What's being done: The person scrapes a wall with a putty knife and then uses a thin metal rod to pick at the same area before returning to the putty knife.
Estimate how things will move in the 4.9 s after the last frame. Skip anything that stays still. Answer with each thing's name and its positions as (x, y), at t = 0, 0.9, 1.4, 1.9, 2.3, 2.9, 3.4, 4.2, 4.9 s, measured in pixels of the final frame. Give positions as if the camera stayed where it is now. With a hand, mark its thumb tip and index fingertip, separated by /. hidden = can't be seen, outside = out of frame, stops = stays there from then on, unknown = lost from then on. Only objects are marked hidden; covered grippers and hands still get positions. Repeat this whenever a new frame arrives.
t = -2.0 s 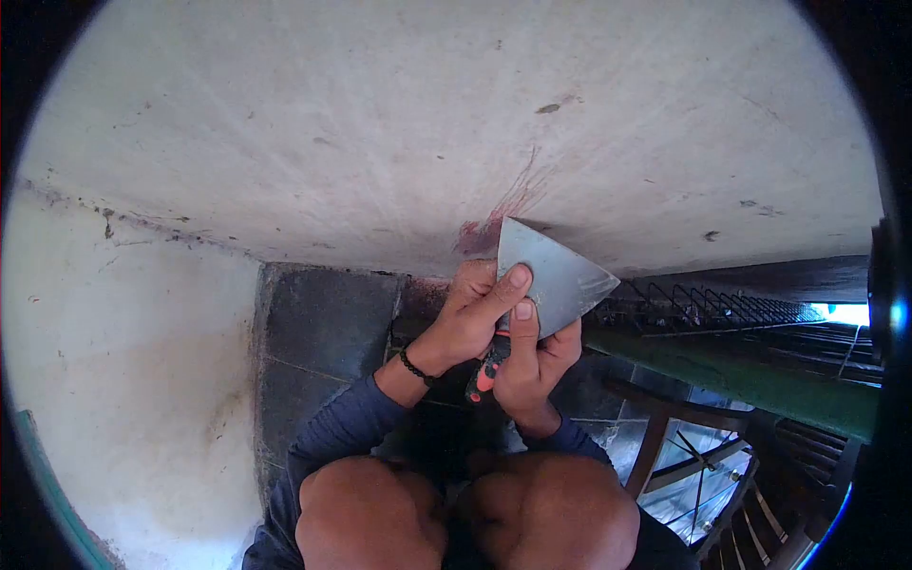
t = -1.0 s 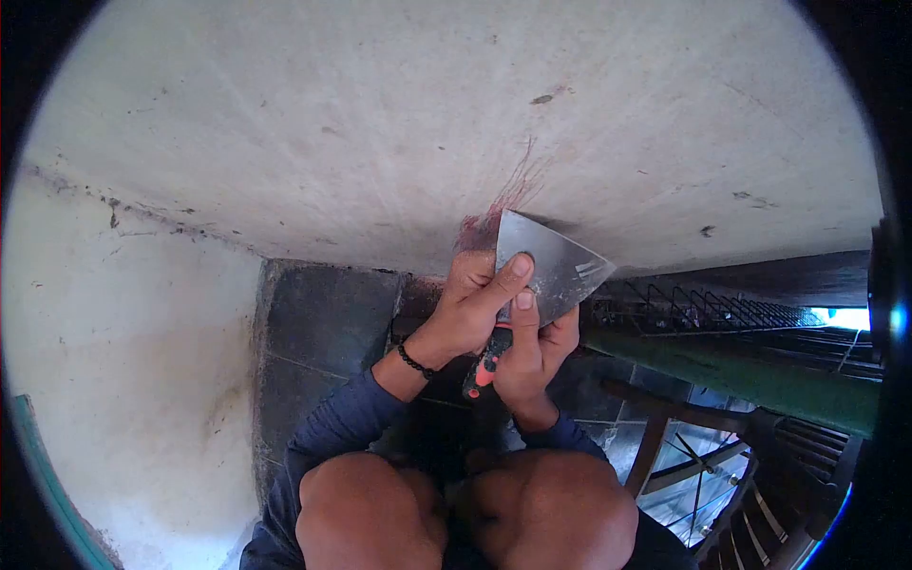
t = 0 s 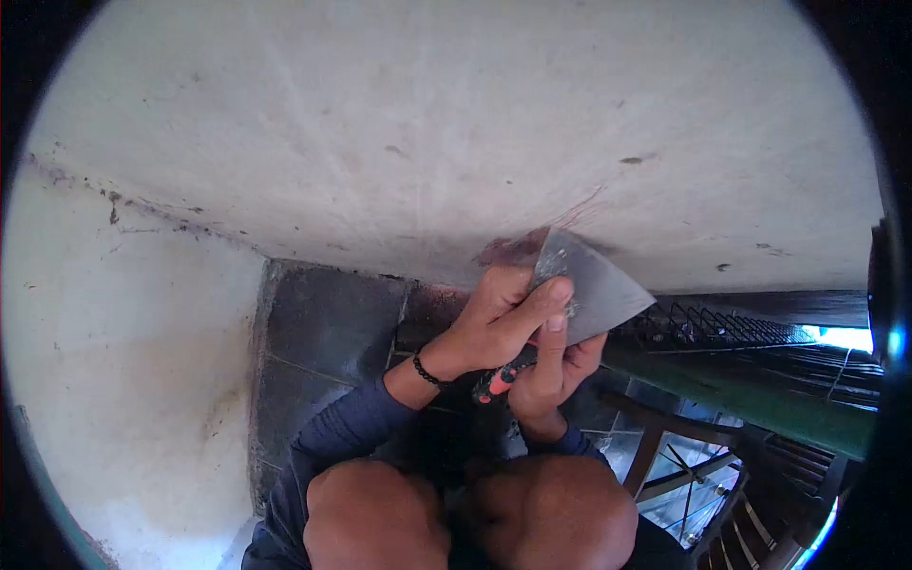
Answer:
putty knife with black and orange handle: (567, 306) (549, 306) (570, 302) (558, 306) (562, 304) (556, 308) (559, 306) (574, 306) (577, 306)
left hand: (567, 282)/(552, 317) (548, 281)/(535, 316) (564, 276)/(552, 305) (550, 285)/(541, 312) (551, 286)/(543, 314) (549, 282)/(539, 315) (553, 283)/(541, 317) (571, 283)/(560, 314) (573, 285)/(557, 315)
right hand: (561, 319)/(569, 290) (543, 313)/(546, 288) (562, 310)/(566, 284) (549, 314)/(549, 294) (557, 310)/(554, 290) (547, 317)/(550, 294) (550, 313)/(553, 289) (565, 321)/(571, 291) (568, 313)/(577, 281)

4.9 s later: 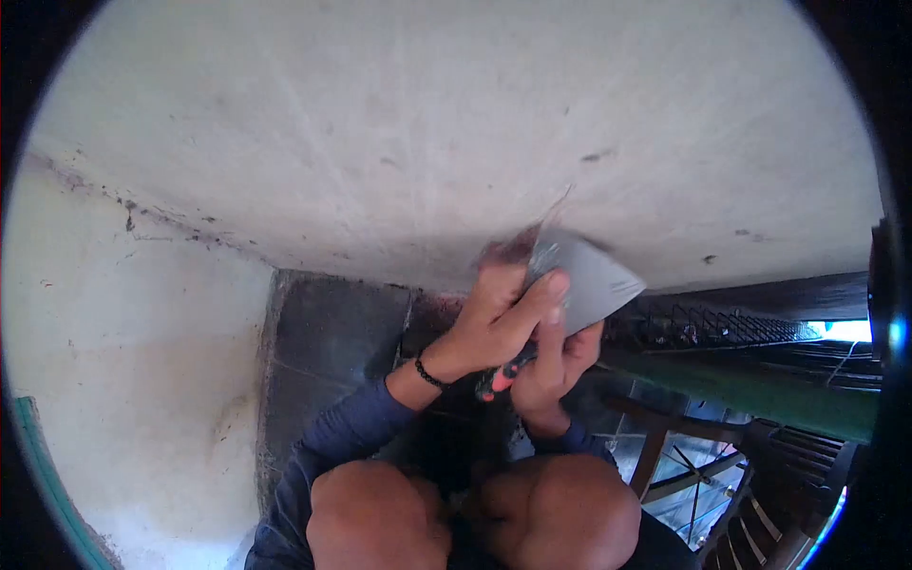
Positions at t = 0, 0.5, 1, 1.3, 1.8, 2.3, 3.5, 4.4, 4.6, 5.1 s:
putty knife with black and orange handle: (566, 302) (561, 303) (555, 306) (560, 307) (550, 303) (551, 306) (586, 289) (550, 303) (585, 288) (477, 394)
left hand: (559, 281)/(547, 311) (554, 283)/(543, 315) (555, 282)/(544, 315) (558, 276)/(559, 305) (545, 280)/(546, 305) (551, 277)/(543, 318) (586, 259)/(560, 299) (553, 277)/(543, 300) (590, 264)/(571, 290) (444, 371)/(445, 374)
right hand: (557, 308)/(565, 279) (554, 315)/(559, 288) (552, 314)/(553, 289) (557, 309)/(557, 285) (548, 308)/(546, 293) (553, 311)/(549, 297) (586, 294)/(580, 278) (551, 307)/(551, 283) (580, 294)/(582, 266) (487, 415)/(486, 395)

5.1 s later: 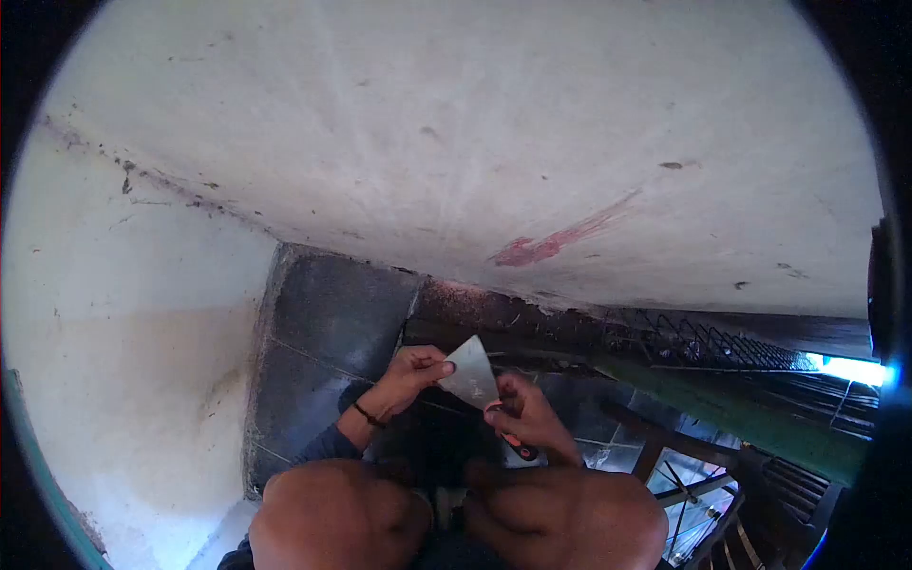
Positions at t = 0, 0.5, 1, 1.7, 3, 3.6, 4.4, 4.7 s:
putty knife with black and orange handle: (480, 393) (512, 392) (767, 551) (642, 470) (553, 309) (583, 336) (585, 359) (579, 370)
left hand: (449, 366)/(449, 368) (414, 392)/(402, 385) (579, 425)/(566, 406) (644, 420)/(672, 452) (569, 290)/(596, 309) (608, 338)/(627, 357) (610, 338)/(621, 363) (599, 345)/(610, 369)
right hand: (489, 416)/(490, 395) (578, 427)/(601, 378) unknown

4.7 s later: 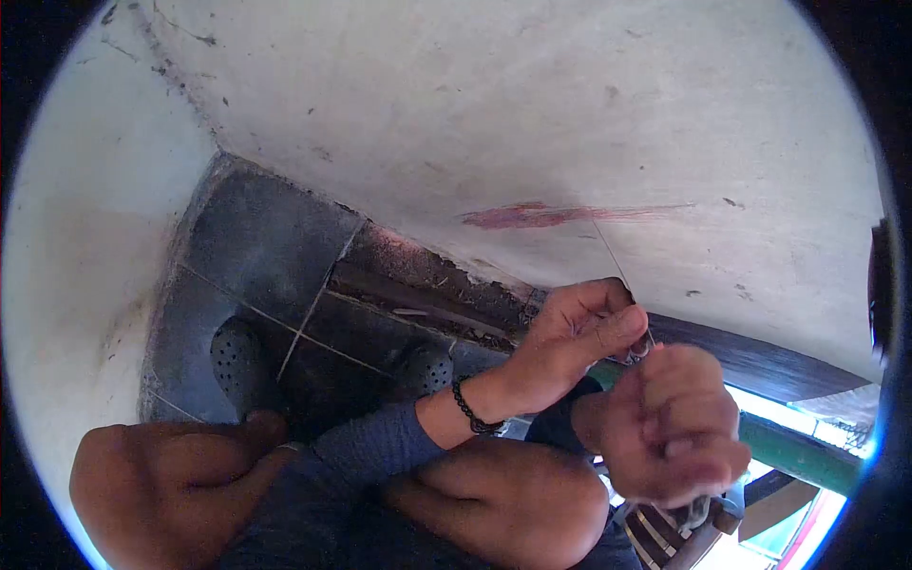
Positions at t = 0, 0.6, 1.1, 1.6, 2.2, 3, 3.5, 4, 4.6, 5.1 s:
putty knife with black and orange handle: (643, 328) (634, 324) (633, 313) (602, 285) (622, 301) (627, 309) (628, 299) (615, 298) (634, 321) (627, 320)
left hand: (637, 313)/(631, 335) (601, 281)/(608, 303) (598, 271)/(601, 292) (588, 263)/(594, 284) (595, 275)/(600, 294) (595, 274)/(603, 291) (587, 268)/(596, 287) stops
right hand: (710, 477)/(678, 423) (701, 500)/(671, 436) (699, 489)/(670, 423) (691, 414)/(650, 375) (688, 454)/(657, 401) (689, 444)/(657, 408) (682, 472)/(664, 412) (679, 413)/(651, 390) (690, 454)/(657, 409) (670, 452)/(641, 400)

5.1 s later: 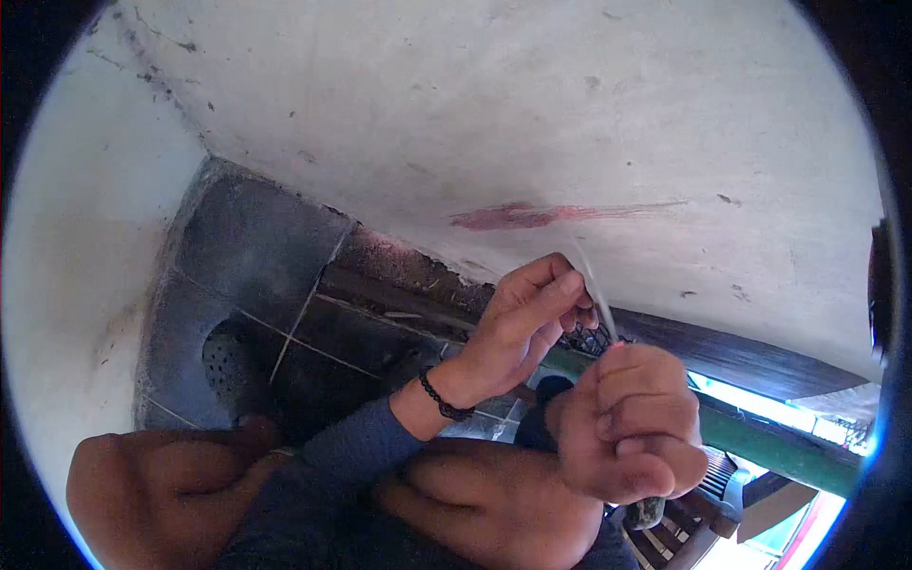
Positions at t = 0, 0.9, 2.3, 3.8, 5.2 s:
putty knife with black and orange handle: (610, 325) (603, 309) (598, 320) (612, 326) (573, 294)
left hand: (569, 271)/(585, 289) (566, 268)/(583, 284) (548, 257)/(563, 274) (549, 262)/(560, 278) (540, 247)/(556, 260)
right hand: (656, 466)/(626, 410) (652, 466)/(629, 413) (661, 474)/(639, 423) (667, 485)/(644, 425) (629, 428)/(603, 386)

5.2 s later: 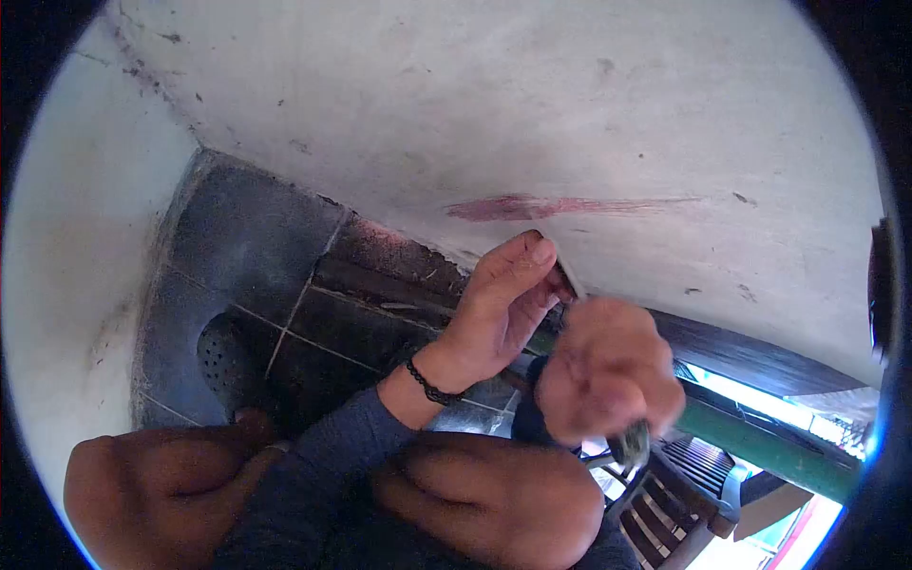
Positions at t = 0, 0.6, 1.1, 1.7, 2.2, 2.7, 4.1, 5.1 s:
putty knife with black and orange handle: (577, 294) (584, 303) (596, 320) (609, 324) (598, 318) (599, 310) (601, 322) (557, 296)
left hand: (541, 242)/(559, 255) (542, 239)/(557, 251) (543, 238)/(555, 259) (540, 250)/(549, 272) (530, 246)/(544, 261) (524, 241)/(537, 258) (521, 246)/(537, 283) (526, 240)/(537, 261)
right hand: (634, 440)/(607, 393) (624, 465)/(613, 407) (640, 483)/(619, 431) (643, 475)/(625, 422) (632, 474)/(622, 417) (634, 462)/(615, 402) (630, 487)/(623, 428) (593, 438)/(583, 393)

